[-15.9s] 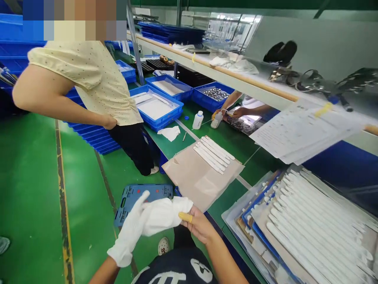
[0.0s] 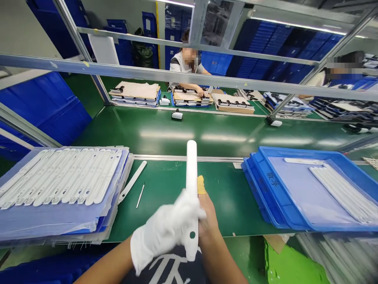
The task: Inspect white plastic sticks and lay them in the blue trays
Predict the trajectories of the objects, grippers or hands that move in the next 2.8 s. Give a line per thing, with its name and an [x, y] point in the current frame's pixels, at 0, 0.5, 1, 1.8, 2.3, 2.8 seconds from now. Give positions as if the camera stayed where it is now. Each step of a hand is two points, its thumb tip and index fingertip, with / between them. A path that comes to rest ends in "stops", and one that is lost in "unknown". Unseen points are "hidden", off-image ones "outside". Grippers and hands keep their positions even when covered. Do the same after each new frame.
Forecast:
white plastic stick: [191, 197] [202, 197] [196, 189] [195, 186] [202, 189] [198, 198]
white wiping cloth: [160, 210] [155, 201] [163, 221] [170, 221] [172, 222] [158, 213]
right hand: [200, 172]/[189, 187] [209, 170]/[199, 178] [206, 165]/[194, 176] [202, 164]/[195, 166] [211, 180]/[192, 182] [203, 188]/[189, 202]

